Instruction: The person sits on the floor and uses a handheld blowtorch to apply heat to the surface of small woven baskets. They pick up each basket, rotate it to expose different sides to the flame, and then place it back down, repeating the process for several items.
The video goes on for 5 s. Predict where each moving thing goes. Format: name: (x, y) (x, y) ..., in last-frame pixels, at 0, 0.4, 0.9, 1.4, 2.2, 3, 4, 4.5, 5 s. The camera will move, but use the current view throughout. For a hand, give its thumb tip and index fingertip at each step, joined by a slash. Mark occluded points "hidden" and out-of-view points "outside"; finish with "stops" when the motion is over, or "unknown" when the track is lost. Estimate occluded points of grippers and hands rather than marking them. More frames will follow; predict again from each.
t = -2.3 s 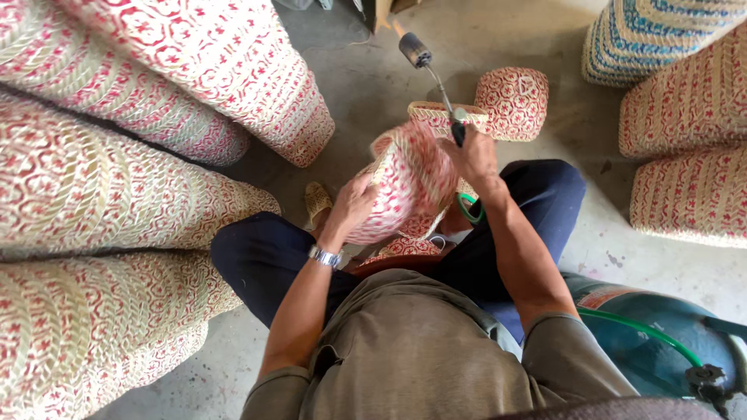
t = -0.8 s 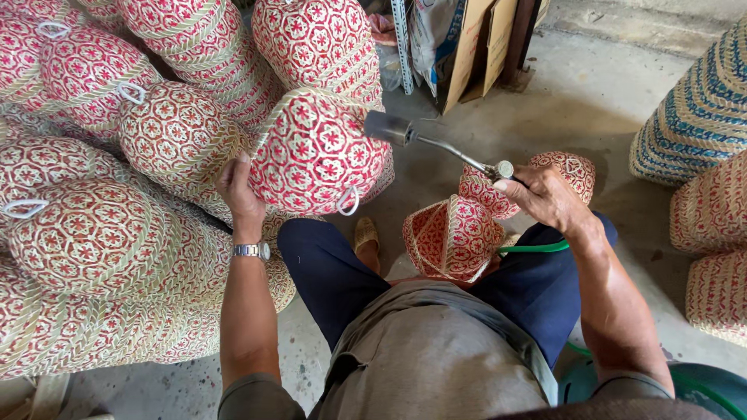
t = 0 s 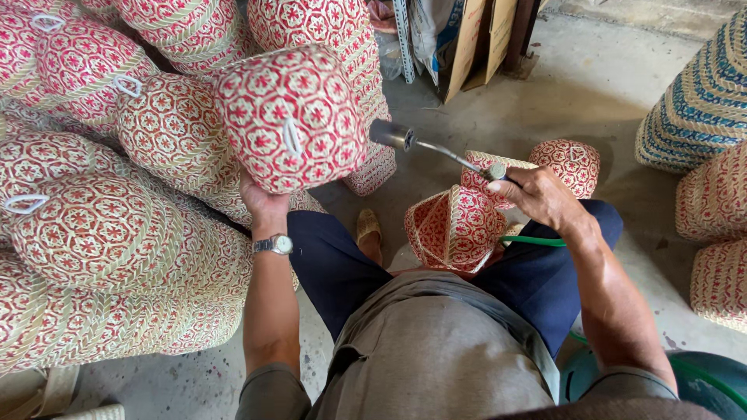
gas blowtorch with green hose: (449, 153) (439, 161) (455, 139) (428, 148) (442, 175) (455, 121) (448, 135) (459, 115) (440, 90)
small red-patterned woven basket: (292, 120) (297, 117) (313, 127) (327, 121) (302, 108) (322, 132) (289, 104) (291, 100) (352, 111)
left hand: (237, 161)/(252, 139) (243, 161)/(257, 142) (249, 155)/(262, 169) (283, 155)/(292, 157) (250, 159)/(261, 141) (256, 150)/(264, 150) (318, 175)/(313, 163) (313, 193)/(319, 180) (372, 200)/(375, 187)
right hand: (492, 188)/(506, 189) (483, 197)/(489, 191) (487, 175)/(507, 178) (463, 186)/(489, 182) (478, 204)/(495, 199) (503, 160)/(519, 170) (491, 180)/(515, 178) (492, 156)/(513, 157) (440, 147)/(468, 141)

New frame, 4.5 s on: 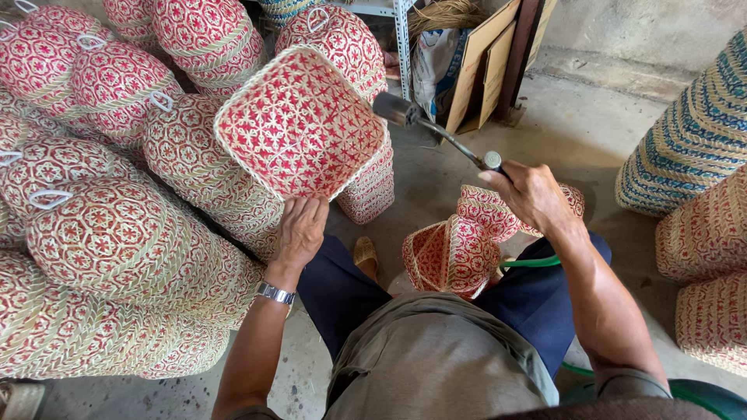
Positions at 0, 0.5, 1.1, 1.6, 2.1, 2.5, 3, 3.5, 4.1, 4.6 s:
gas blowtorch with green hose: (453, 141) (437, 120) (454, 117) (448, 126) (392, 203) (392, 201) (391, 196) (408, 193) (433, 179) (436, 170)
small red-patterned woven basket: (301, 124) (356, 136) (432, 207) (407, 209) (355, 165) (311, 156) (304, 157) (307, 156) (308, 143) (318, 146)
left hand: (316, 210)/(323, 198) (371, 218)/(374, 207) (414, 204)/(393, 164) (355, 200)/(352, 204) (329, 207)/(328, 195) (312, 212)/(293, 202) (311, 215)/(294, 208) (319, 214)/(294, 207) (312, 202)/(293, 198) (296, 195)/(288, 186)
right hand: (483, 177)/(501, 179) (436, 169)/(461, 165) (461, 170)/(473, 173) (464, 174)/(479, 178) (423, 227)/(429, 215) (422, 230)/(434, 222) (423, 229)/(432, 215) (441, 228)/(450, 216) (463, 225)/(475, 221) (465, 215)/(476, 212)

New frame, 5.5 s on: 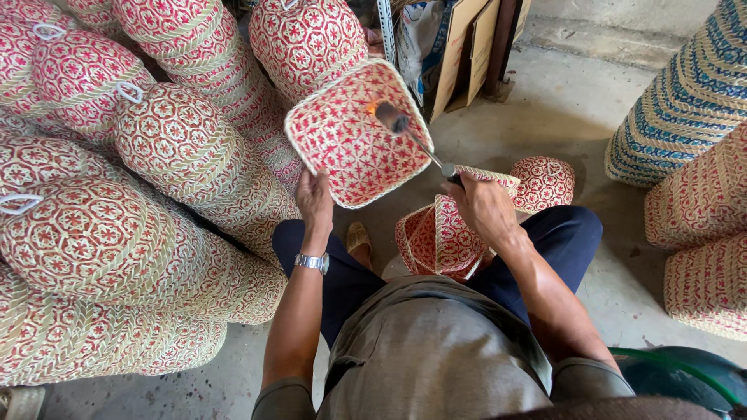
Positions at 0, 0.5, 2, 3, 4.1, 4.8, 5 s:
gas blowtorch with green hose: (425, 149) (476, 149) (460, 123) (451, 123) (421, 158) (417, 167) (428, 189)
small red-patterned woven basket: (358, 134) (345, 149) (372, 151) (415, 217) (350, 182) (328, 154) (307, 146)
left hand: (325, 170)/(325, 160) (296, 156)/(302, 162) (355, 203)/(346, 192) (363, 220)/(369, 209) (315, 204)/(306, 193) (312, 197)/(307, 198) (292, 190)/(291, 187)
right hand: (445, 186)/(459, 183) (503, 194)/(512, 210) (456, 188)/(477, 184) (462, 171)/(481, 178) (454, 189)/(461, 182) (447, 200)/(458, 194) (467, 217)/(475, 215)

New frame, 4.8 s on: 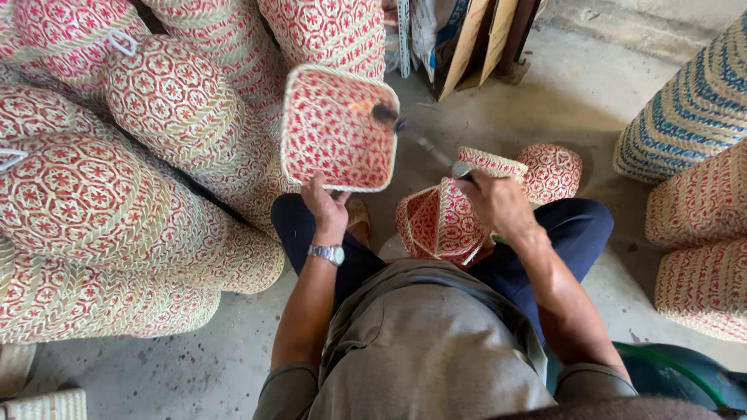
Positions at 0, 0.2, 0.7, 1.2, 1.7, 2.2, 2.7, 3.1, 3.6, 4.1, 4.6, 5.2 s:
gas blowtorch with green hose: (432, 149) (441, 173) (474, 130) (464, 143) (459, 142) (462, 132) (469, 134) (474, 141) (423, 167) (481, 140) (534, 92) (526, 90)
small red-patterned woven basket: (340, 129) (318, 120) (325, 148) (316, 137) (349, 160) (348, 136) (324, 124) (318, 124) (300, 106) (319, 120) (291, 3) outside
left hand: (321, 173)/(315, 174) (301, 164)/(299, 162) (268, 126)/(271, 136) (314, 112)/(311, 92) (313, 115)/(320, 105) (298, 135)/(304, 124) (264, 148)/(271, 138) (258, 153)/(271, 139) (257, 146)/(262, 130) (259, 142)/(261, 134) (226, 22)/outside (255, 11)/(257, 4)
right hand: (459, 185)/(471, 180) (478, 204)/(486, 203) (517, 167)/(521, 193) (506, 179)/(516, 201) (498, 175)/(509, 196) (501, 163)/(509, 182) (506, 170)/(518, 192) (511, 175)/(521, 198) (471, 200)/(479, 214) (517, 174)/(528, 198) (552, 144)/(545, 164) (543, 141)/(536, 165)

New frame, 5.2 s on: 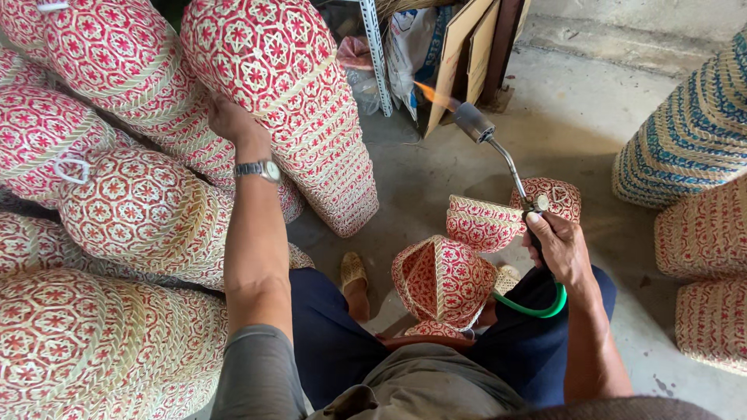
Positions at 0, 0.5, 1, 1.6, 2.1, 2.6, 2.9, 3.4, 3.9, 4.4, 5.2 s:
gas blowtorch with green hose: (508, 159) (498, 147) (516, 138) (503, 158) (496, 163) (493, 170) (491, 169) (486, 174) stops
small red-patterned woven basket: (254, 47) (269, 58) (261, 65) hidden hidden hidden hidden hidden hidden hidden hidden
left hand: (214, 91)/(216, 82) (287, 79)/(220, 38) (271, 89)/(207, 55) (316, 272)/(277, 255) (312, 285)/(279, 269) (325, 282)/(298, 261) (323, 286)/(298, 265) (328, 292)/(306, 273) (337, 298)/(316, 277) stops
right hand: (531, 215)/(526, 238) (521, 201)/(518, 223) (528, 199)/(521, 220) (513, 218)/(505, 237) (507, 225)/(503, 243) (503, 228)/(500, 247) (502, 227)/(498, 247) (497, 229)/(493, 248) stops

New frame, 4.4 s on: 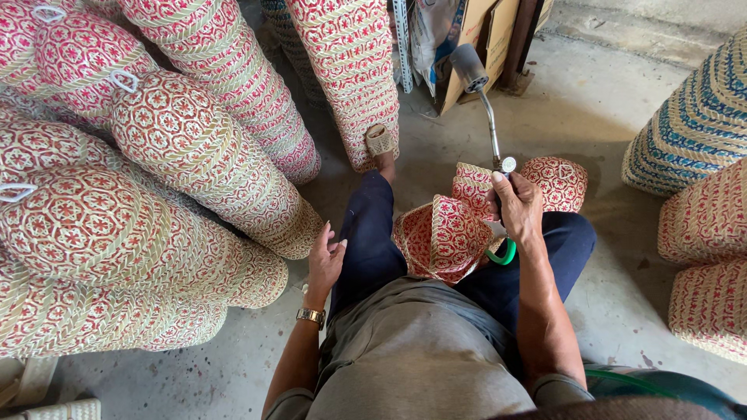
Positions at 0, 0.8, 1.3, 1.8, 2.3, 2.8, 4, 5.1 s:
gas blowtorch with green hose: (490, 120) (486, 118) (488, 115) (503, 99) (515, 105) (509, 110) (510, 127) (452, 140)
small red-patterned woven basket: (458, 234) (458, 234) (458, 234) (458, 234) (458, 234) (458, 234) (426, 191) (333, 134)
tall stack of red-patterned baskets: (350, 72) (350, 72) (350, 72) (354, 15) (353, 11) (352, 8) (353, 28) (353, 28)
left hand: (345, 243)/(328, 222) (344, 243)/(326, 223) (346, 218)/(327, 194) (349, 43)/outside unknown
right hand: (496, 173)/(492, 191) (493, 171)/(489, 192) (494, 168)/(490, 186) (505, 158)/(498, 172) (514, 156)/(507, 170) (509, 156)/(500, 173) (504, 169)/(503, 181) (489, 178)/(499, 198)

